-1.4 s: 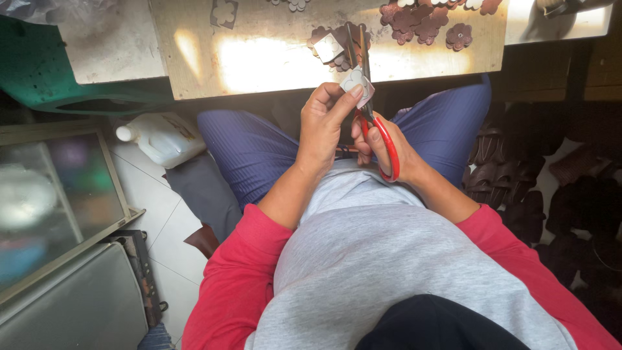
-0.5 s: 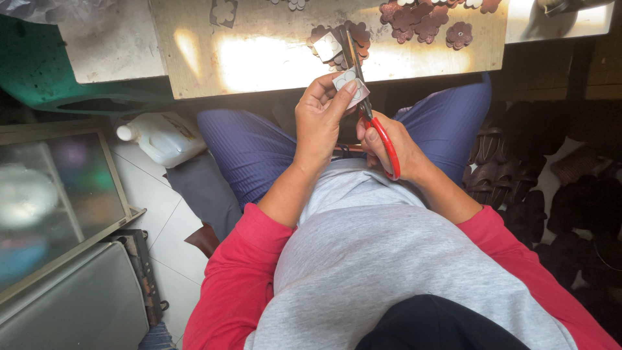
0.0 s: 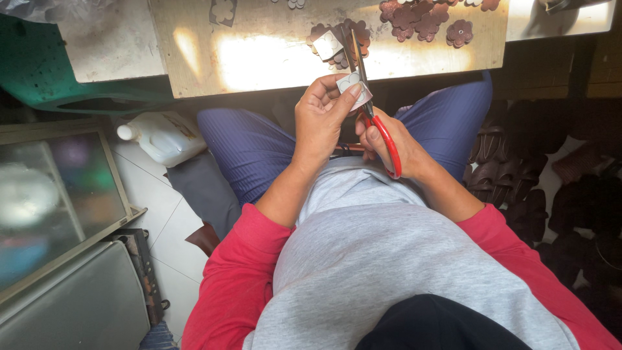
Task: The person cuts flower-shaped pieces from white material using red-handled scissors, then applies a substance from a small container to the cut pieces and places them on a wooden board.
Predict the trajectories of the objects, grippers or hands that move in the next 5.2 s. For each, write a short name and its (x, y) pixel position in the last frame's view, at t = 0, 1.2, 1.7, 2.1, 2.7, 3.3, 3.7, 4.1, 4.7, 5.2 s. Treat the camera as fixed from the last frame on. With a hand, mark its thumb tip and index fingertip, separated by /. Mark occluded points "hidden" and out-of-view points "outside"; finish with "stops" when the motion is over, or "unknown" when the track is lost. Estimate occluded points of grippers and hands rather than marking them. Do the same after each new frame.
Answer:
red-handled scissors: (368, 106) (364, 107) (360, 110) (359, 109) (363, 107) (359, 112) (357, 114) (355, 116) (363, 106) (368, 108)
white flower-shaped cutout: (355, 89) (340, 85) (331, 82) (326, 76) (337, 81) (332, 78) (332, 76) (331, 78) (341, 84) (353, 87)
left hand: (355, 88)/(352, 78) (334, 82)/(330, 69) (325, 74)/(321, 64) (334, 80)/(325, 65) (343, 85)/(336, 69) (332, 83)/(323, 68) (328, 80)/(317, 64) (320, 78)/(309, 62) (344, 90)/(339, 76) (355, 93)/(355, 97)
right hand: (371, 126)/(360, 132) (367, 127)/(366, 143) (364, 130)/(368, 146) (360, 132)/(364, 144) (367, 128)/(361, 138) (363, 132)/(365, 145) (362, 136)/(368, 148) (358, 140)/(368, 149) (369, 127)/(357, 139) (371, 126)/(358, 137)

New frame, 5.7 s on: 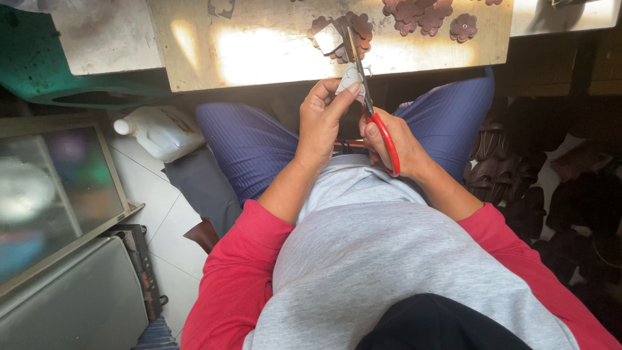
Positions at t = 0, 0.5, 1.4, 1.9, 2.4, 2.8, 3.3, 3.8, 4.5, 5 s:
red-handled scissors: (368, 104) (371, 103) (364, 106) (360, 111) (362, 107) (363, 106) (361, 108) (357, 114) (356, 114) (366, 103)
white flower-shaped cutout: (351, 83) (355, 90) (338, 88) (329, 83) (332, 79) (336, 81) (332, 76) (333, 75) (333, 75) (349, 83)
left hand: (353, 88)/(353, 88) (357, 90)/(353, 75) (340, 87)/(335, 73) (328, 78)/(322, 66) (341, 84)/(330, 66) (345, 87)/(335, 68) (335, 83)/(325, 63) (325, 77)/(312, 59) (323, 75)/(311, 58) (351, 87)/(347, 80)
right hand: (368, 123)/(364, 134) (377, 122)/(358, 129) (369, 126)/(367, 142) (366, 129)/(366, 145) (366, 129)/(357, 136) (367, 126)/(360, 135) (364, 127)/(364, 140) (361, 134)/(369, 144) (358, 134)/(366, 144) (372, 125)/(356, 134)

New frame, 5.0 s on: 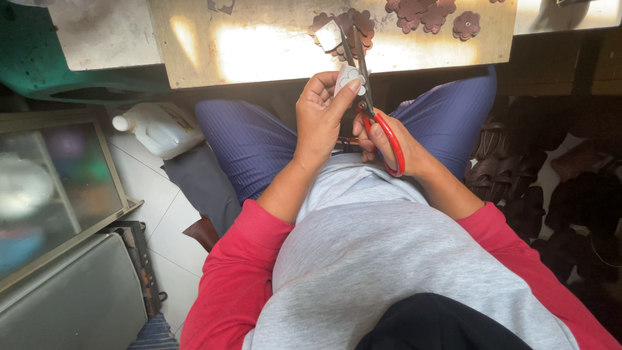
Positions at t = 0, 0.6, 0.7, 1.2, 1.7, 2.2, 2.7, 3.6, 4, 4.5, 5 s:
red-handled scissors: (367, 101) (367, 104) (367, 103) (369, 101) (368, 102) (365, 104) (362, 109) (366, 106) (363, 109) (360, 114) (366, 102)
white flower-shaped cutout: (350, 81) (349, 80) (347, 80) (349, 81) (345, 80) (338, 78) (332, 77) (344, 78) (340, 77) (338, 79) (348, 76)
left hand: (352, 84)/(348, 77) (352, 84)/(349, 79) (352, 82)/(346, 76) (354, 84)/(348, 71) (347, 83)/(342, 69) (338, 80)/(331, 64) (330, 74)/(322, 60) (345, 86)/(333, 59) (337, 83)/(323, 57) (329, 79)/(313, 54) (342, 84)/(337, 66)
right hand: (373, 124)/(357, 132) (367, 125)/(365, 133) (368, 125)/(366, 135) (372, 121)/(356, 122) (371, 123)/(365, 134) (370, 124)/(368, 139) (365, 129)/(368, 144) (371, 128)/(367, 138) (368, 128)/(369, 143) (363, 133)/(375, 145) (374, 126)/(360, 134)

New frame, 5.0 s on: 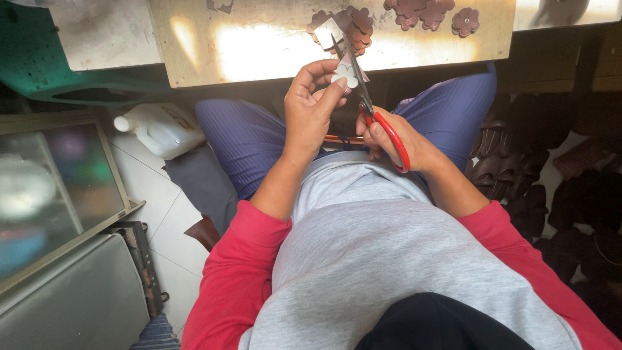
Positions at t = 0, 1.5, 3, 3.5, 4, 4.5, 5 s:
left hand: (341, 82)/(337, 64) (353, 82)/(350, 72) (339, 82)/(335, 67) (344, 85)/(333, 61) (351, 88)/(341, 70) (341, 88)/(333, 66) (334, 82)/(322, 62)
right hand: (374, 123)/(360, 133) (371, 123)/(364, 130) (368, 125)/(369, 138) (367, 124)/(367, 137) (370, 126)/(362, 132) (368, 126)/(369, 137) (366, 129)/(372, 141)

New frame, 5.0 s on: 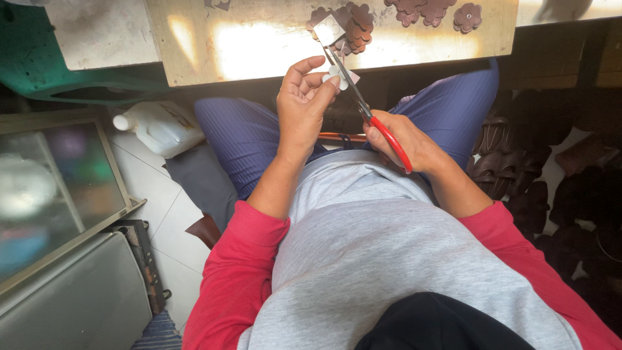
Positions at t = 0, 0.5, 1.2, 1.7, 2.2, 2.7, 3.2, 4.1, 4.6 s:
white flower-shaped cutout: (337, 77) (338, 80) (346, 79) (355, 84) (357, 83) (359, 88) (353, 90) (342, 88) (334, 87)
left hand: (334, 80)/(322, 59) (327, 75)/(312, 54) (346, 85)/(340, 66) (350, 84)/(343, 69) (353, 84)/(346, 71) (357, 89)/(354, 73) (348, 88)/(349, 73) (337, 82)/(333, 65) (330, 77)/(323, 61)
right hand: (367, 128)/(373, 139) (363, 132)/(369, 138) (375, 123)/(361, 135) (378, 123)/(360, 134) (369, 124)/(367, 133) (375, 123)/(360, 122) (372, 125)/(368, 132) (366, 125)/(370, 138) (364, 128)/(372, 142)

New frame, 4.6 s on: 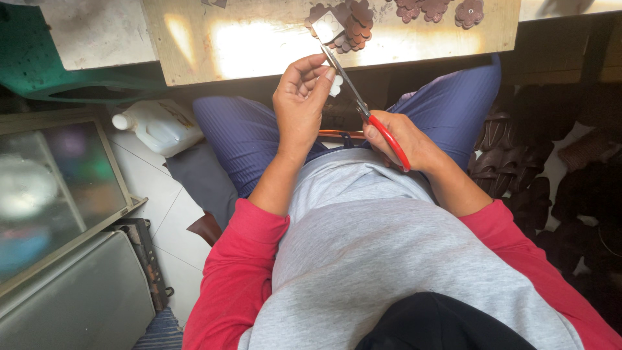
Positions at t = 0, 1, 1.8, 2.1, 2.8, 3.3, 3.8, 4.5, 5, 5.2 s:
red-handled scissors: (362, 106) (370, 96) (369, 97) (368, 98) (364, 101) (365, 102) (366, 101) (366, 100) (363, 101) (371, 98)
white flower-shaped cutout: (333, 85) (332, 64) (334, 67) (336, 68) (336, 77) (336, 72) (338, 70) (336, 70) (323, 62) (301, 10)
left hand: (330, 74)/(322, 58) (329, 69)/(322, 45) (335, 69)/(328, 56) (337, 74)/(335, 54) (334, 69)/(338, 69) (340, 76)/(336, 59) (344, 75)/(339, 60) (340, 74)/(337, 63) (326, 66)/(326, 58) (308, 11)/(305, 4)
right hand: (365, 126)/(372, 139) (373, 116)/(369, 131) (372, 117)/(367, 132) (372, 118)/(367, 131) (367, 123)/(362, 132) (367, 122)/(365, 131) (368, 121)/(370, 135) (370, 119)/(375, 137) (368, 119)/(365, 136) (373, 115)/(369, 133)

